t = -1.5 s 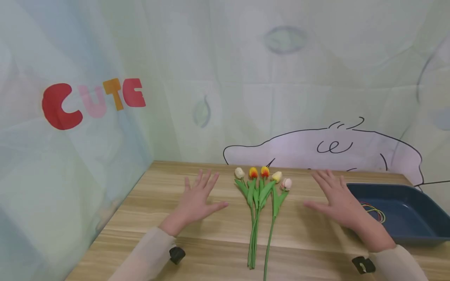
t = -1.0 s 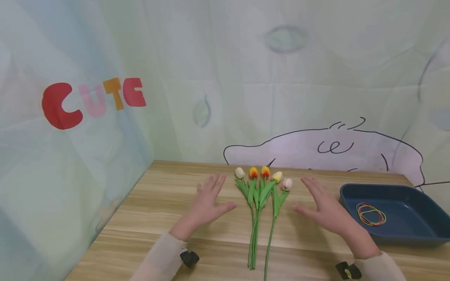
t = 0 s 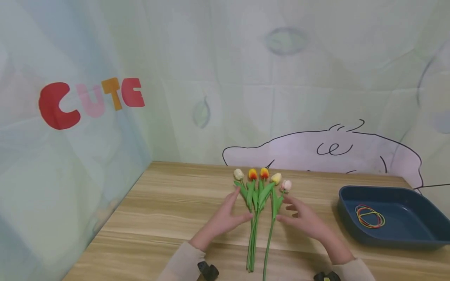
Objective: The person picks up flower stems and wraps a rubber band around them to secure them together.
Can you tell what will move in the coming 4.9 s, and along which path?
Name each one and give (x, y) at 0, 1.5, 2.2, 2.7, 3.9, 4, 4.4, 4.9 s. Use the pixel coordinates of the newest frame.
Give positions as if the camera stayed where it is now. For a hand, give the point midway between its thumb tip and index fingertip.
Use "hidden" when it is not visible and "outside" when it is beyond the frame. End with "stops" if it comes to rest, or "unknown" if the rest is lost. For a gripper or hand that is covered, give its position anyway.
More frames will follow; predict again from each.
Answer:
left hand: (238, 198) (245, 212) (246, 212) (246, 213) (246, 216) (246, 217) (247, 218) (250, 222)
right hand: (270, 203) (264, 217) (257, 214) (254, 214) stops

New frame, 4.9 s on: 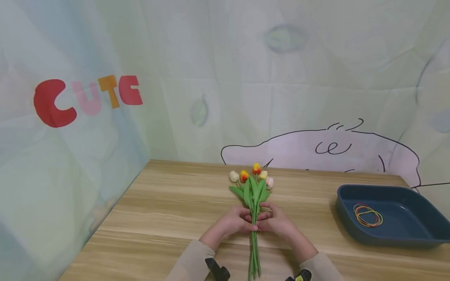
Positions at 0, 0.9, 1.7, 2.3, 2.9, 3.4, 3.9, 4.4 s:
bunch of artificial tulips: (253, 205) (253, 201) (255, 192) (254, 188) (241, 177) (233, 171) (229, 170) (229, 170)
left hand: (249, 221) (251, 217) (253, 212) (252, 206) (241, 192) (237, 188) stops
right hand: (249, 213) (249, 209) (249, 200) (250, 195) (249, 194) (238, 202) (235, 209) (234, 208)

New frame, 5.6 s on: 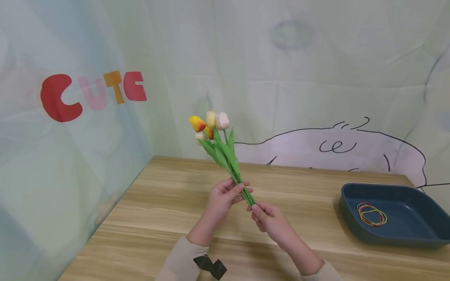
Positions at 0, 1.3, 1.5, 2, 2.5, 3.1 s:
bunch of artificial tulips: (232, 170) (225, 177) (224, 178) (229, 180) (233, 182) hidden
left hand: (237, 182) (231, 185) (230, 186) (236, 191) (240, 194) unknown
right hand: (241, 207) (236, 214) (236, 214) (242, 219) (246, 222) (279, 196)

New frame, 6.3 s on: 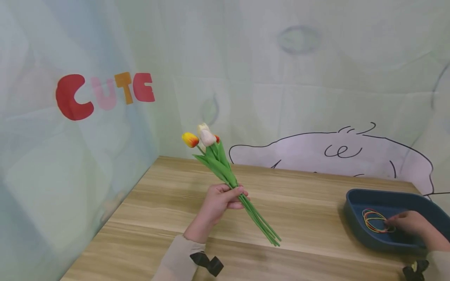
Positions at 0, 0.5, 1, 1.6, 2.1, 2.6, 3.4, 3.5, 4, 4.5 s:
yellow rubber band: hidden hidden (382, 218) (384, 201) (371, 197) (348, 201) (316, 229) (314, 231) (302, 237) (298, 236)

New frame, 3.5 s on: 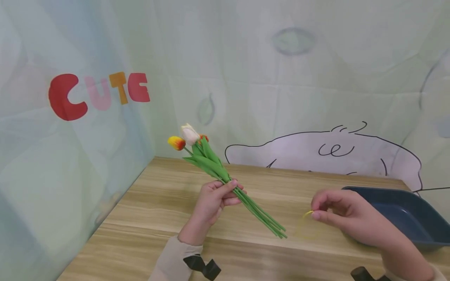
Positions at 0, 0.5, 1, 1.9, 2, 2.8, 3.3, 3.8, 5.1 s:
bunch of artificial tulips: (223, 176) (225, 177) (230, 180) (236, 185) (236, 184) (239, 187) (241, 188) (243, 190) (247, 193)
yellow rubber band: (306, 226) (295, 233) (291, 231) (287, 232) (286, 232) (275, 224) (272, 222) (268, 216) (271, 207)
left hand: (229, 183) (230, 183) (234, 187) (242, 192) (242, 193) (245, 195) (248, 197) (248, 199) (254, 205)
right hand: (305, 214) (292, 221) (287, 218) (277, 214) (275, 213) (262, 204) (257, 200) (254, 195) (256, 188)

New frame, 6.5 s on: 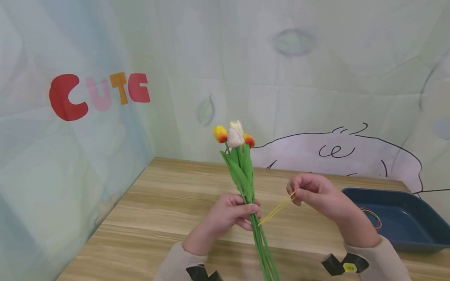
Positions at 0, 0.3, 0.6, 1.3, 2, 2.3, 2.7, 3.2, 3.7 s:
bunch of artificial tulips: (247, 193) (244, 192) (239, 190) (234, 190) (223, 182) (222, 179) (217, 176) (214, 174) (208, 173)
yellow rubber band: (276, 209) (281, 209) (280, 208) (294, 200) (278, 199) (269, 202) (254, 198) (240, 203) (233, 210)
left hand: (251, 208) (246, 206) (241, 205) (232, 202) (224, 194) (223, 189) (218, 179) (215, 174) (209, 171)
right hand: (285, 193) (295, 197) (302, 196) (338, 182) (315, 188) (296, 198) (267, 206) (235, 223) (226, 241)

